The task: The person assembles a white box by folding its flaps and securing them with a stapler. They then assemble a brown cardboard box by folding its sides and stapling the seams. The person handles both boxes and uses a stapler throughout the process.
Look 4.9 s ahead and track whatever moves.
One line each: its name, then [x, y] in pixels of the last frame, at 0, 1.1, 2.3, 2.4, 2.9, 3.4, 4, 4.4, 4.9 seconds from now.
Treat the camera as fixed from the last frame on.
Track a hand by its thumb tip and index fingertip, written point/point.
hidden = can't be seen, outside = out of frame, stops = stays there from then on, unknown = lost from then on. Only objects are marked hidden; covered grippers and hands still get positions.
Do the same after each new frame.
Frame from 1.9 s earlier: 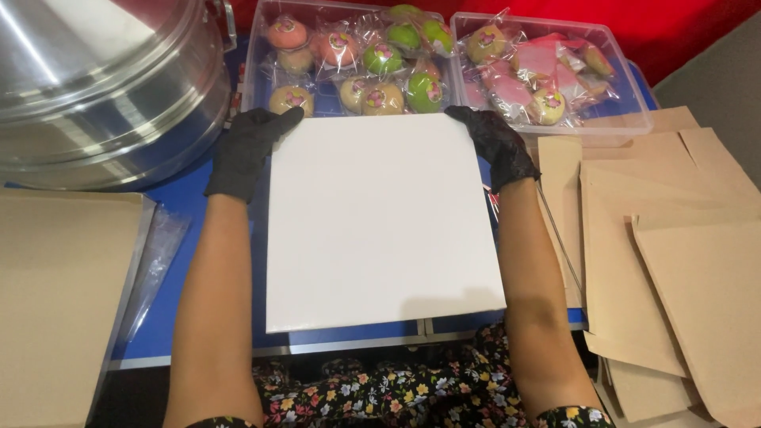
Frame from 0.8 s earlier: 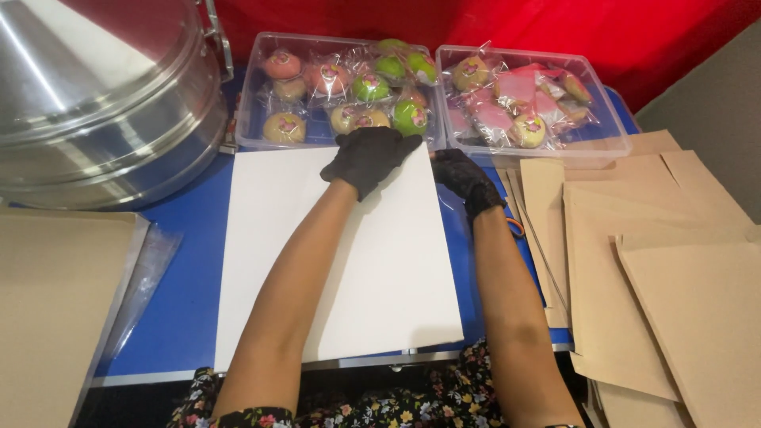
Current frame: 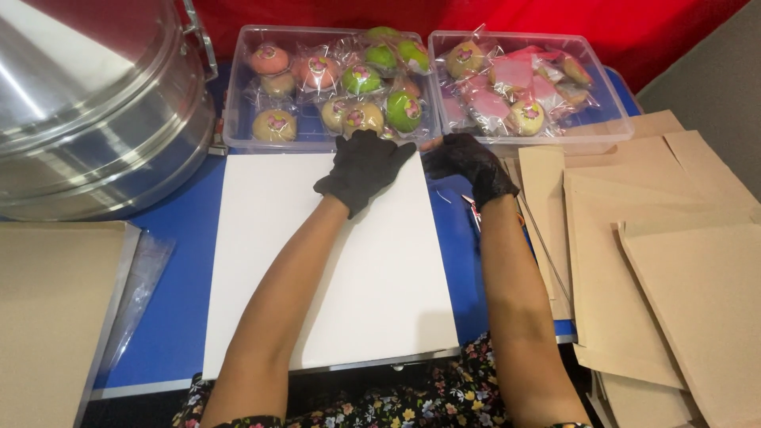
white cardboard box: [329, 252] [340, 240] [344, 243] [346, 243] [351, 228] [352, 226] [352, 232] [355, 228] [350, 210]
left hand: [413, 148]/[392, 154] [282, 183]/[275, 145] [341, 365]/[362, 276] [291, 357]/[349, 286] [352, 164]/[342, 133] [326, 153]/[303, 119] [369, 326]/[360, 237] [358, 260]/[331, 191] [351, 165]/[326, 128]
right hand: [428, 151]/[418, 148] [330, 199]/[330, 147] [397, 342]/[359, 291] [430, 350]/[382, 294] [340, 200]/[336, 147] [380, 147]/[405, 117] [394, 307]/[381, 239] [381, 279]/[381, 209] [341, 172]/[346, 129]

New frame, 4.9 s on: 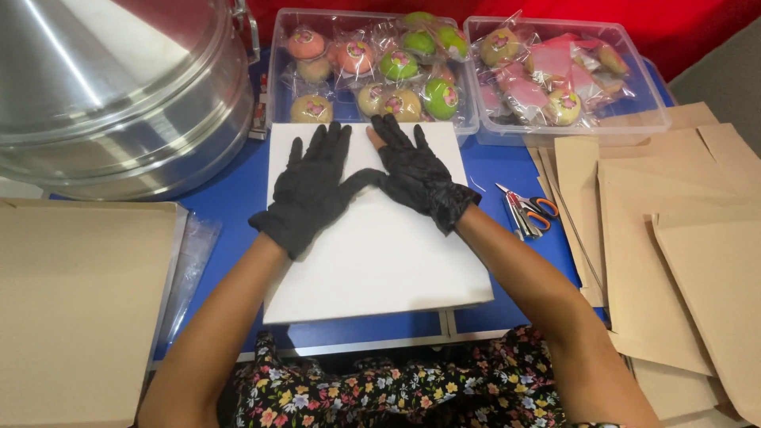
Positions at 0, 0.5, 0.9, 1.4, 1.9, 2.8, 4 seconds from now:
shallow brown cardboard tray: [53, 311] [53, 311] [53, 311] [53, 311] [53, 311] outside [338, 94]
left hand: [374, 172]/[348, 131] [346, 224]/[315, 164] [366, 321]/[370, 241] [329, 258]/[343, 215] [307, 187]/[295, 154] [138, 276]/[121, 265] [386, 159]/[405, 144]
right hand: [361, 176]/[367, 131] [419, 185]/[444, 141] [400, 303]/[373, 261] [453, 244]/[440, 181] [400, 173]/[405, 135] [432, 167]/[435, 135] [457, 116]/[465, 70]

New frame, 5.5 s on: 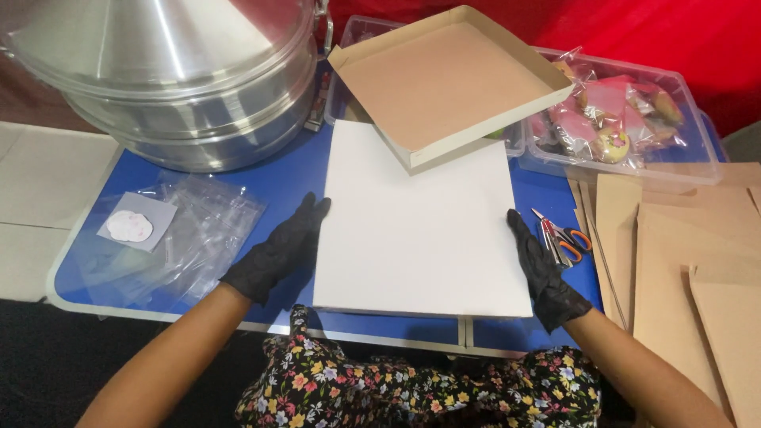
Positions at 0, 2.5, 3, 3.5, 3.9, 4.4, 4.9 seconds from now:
white cardboard box: [421, 214] [123, 234] [143, 250] [198, 228] stops
shallow brown cardboard tray: [449, 86] [449, 86] [449, 86] [449, 86] [465, 114] [464, 111] [496, 61]
right hand: [533, 242]/[514, 218] [259, 269]/[261, 212] [252, 249]/[280, 189] [398, 171]/[394, 147] [510, 191]/[496, 180] [544, 157]/[528, 148] [597, 86]/[597, 78]

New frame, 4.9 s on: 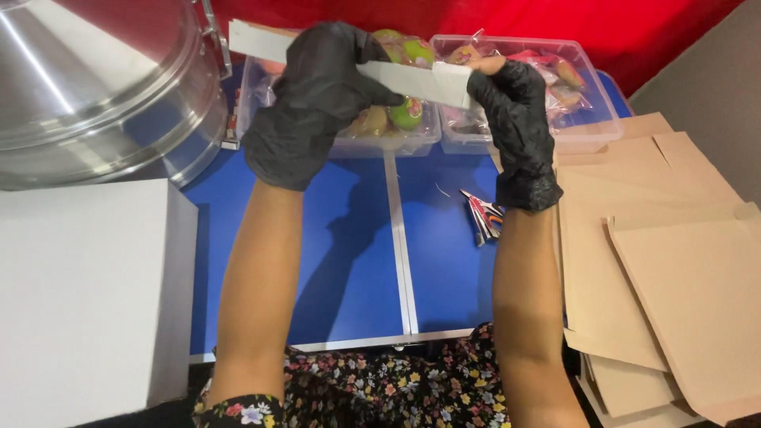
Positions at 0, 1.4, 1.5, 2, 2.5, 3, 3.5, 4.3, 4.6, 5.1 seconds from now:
shallow brown cardboard tray: [363, 71] [355, 151] [352, 149] [354, 149] [354, 150] [354, 153] [356, 152] [357, 156] [359, 158] [353, 152]
small metal and red stapler: [482, 221] [482, 221] [482, 221] [482, 221] [482, 221] [482, 221] [482, 221] [482, 221] [482, 221] [495, 231]
left hand: [399, 105]/[381, 73] [447, 193]/[440, 173] [447, 191]/[441, 169] [459, 180]/[456, 168] [456, 185]/[455, 165] [466, 180]/[461, 165] [457, 181]/[456, 173] [456, 200]/[453, 191] [453, 197]/[450, 196] [439, 198]/[434, 197]
right hand: [472, 80]/[471, 72] [447, 195]/[455, 147] [447, 194]/[454, 143] [456, 181]/[458, 148] [491, 168]/[505, 141] [466, 185]/[465, 150] [466, 188]/[469, 158] [468, 196]/[463, 188] [481, 188]/[487, 171] [481, 245]/[502, 232]

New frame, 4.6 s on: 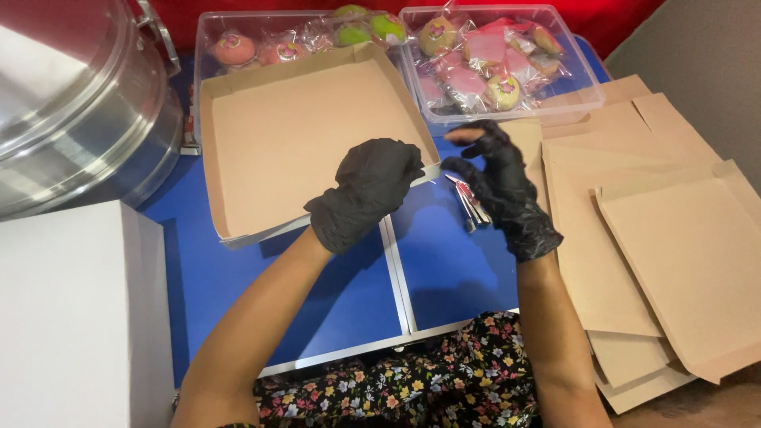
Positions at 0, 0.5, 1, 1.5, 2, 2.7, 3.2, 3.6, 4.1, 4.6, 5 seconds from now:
shallow brown cardboard tray: [309, 140] [302, 134] [299, 129] [295, 135] [293, 126] [287, 126] [286, 129] [289, 137] [292, 134] [295, 139] [290, 146]
small metal and red stapler: [471, 207] [467, 203] [460, 169] [429, 174] [405, 193] [450, 157] [448, 177] [434, 187] [405, 206] stops
left hand: [417, 173]/[415, 172] [403, 176]/[399, 175] [394, 147]/[391, 149] [393, 201]/[390, 195] [379, 211]/[377, 210] [388, 190]/[381, 194] [388, 191]/[385, 191] [382, 214]/[381, 214] [383, 214]/[380, 209] [389, 215]/[386, 210] [392, 213]/[389, 214]
right hand: [444, 161]/[448, 143] [454, 219]/[474, 203] [459, 176]/[457, 164] [418, 185]/[421, 161] [405, 198]/[399, 178] [457, 155]/[445, 146] [461, 160]/[445, 157] [431, 178]/[433, 172] [397, 217]/[392, 197] [400, 218]/[395, 194] [403, 211]/[400, 193]

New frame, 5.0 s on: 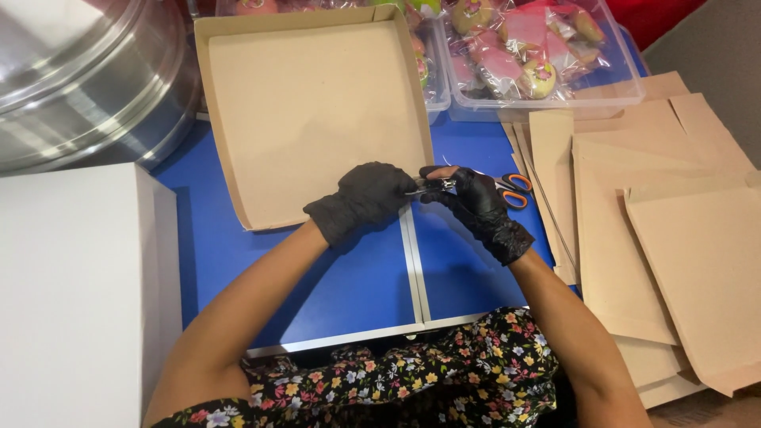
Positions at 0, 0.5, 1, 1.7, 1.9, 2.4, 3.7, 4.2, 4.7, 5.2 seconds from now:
shallow brown cardboard tray: [314, 117] [315, 117] [314, 123] [317, 117] [320, 119] [319, 117] [327, 112] [347, 147] [395, 91] [370, 58]
small metal and red stapler: [434, 187] [444, 178] [437, 181] [443, 177] [442, 177] [441, 176] [482, 174] [470, 151] hidden hidden
left hand: [414, 195]/[410, 196] [412, 192]/[411, 191] [437, 200]/[421, 173] [428, 196]/[421, 182] [428, 197]/[419, 187] [433, 196]/[427, 177] [428, 198]/[429, 188] [336, 96]/[324, 54] [315, 107]/[289, 70] [285, 84]/[261, 47]
right hand: [428, 193]/[426, 174] [426, 190]/[429, 168] [426, 190]/[429, 167] [424, 187]/[429, 164] [423, 186]/[430, 163] [424, 183]/[430, 164] [472, 157]/[497, 145] [444, 167]/[438, 166] [475, 141]/[480, 132] [444, 147]/[461, 125]

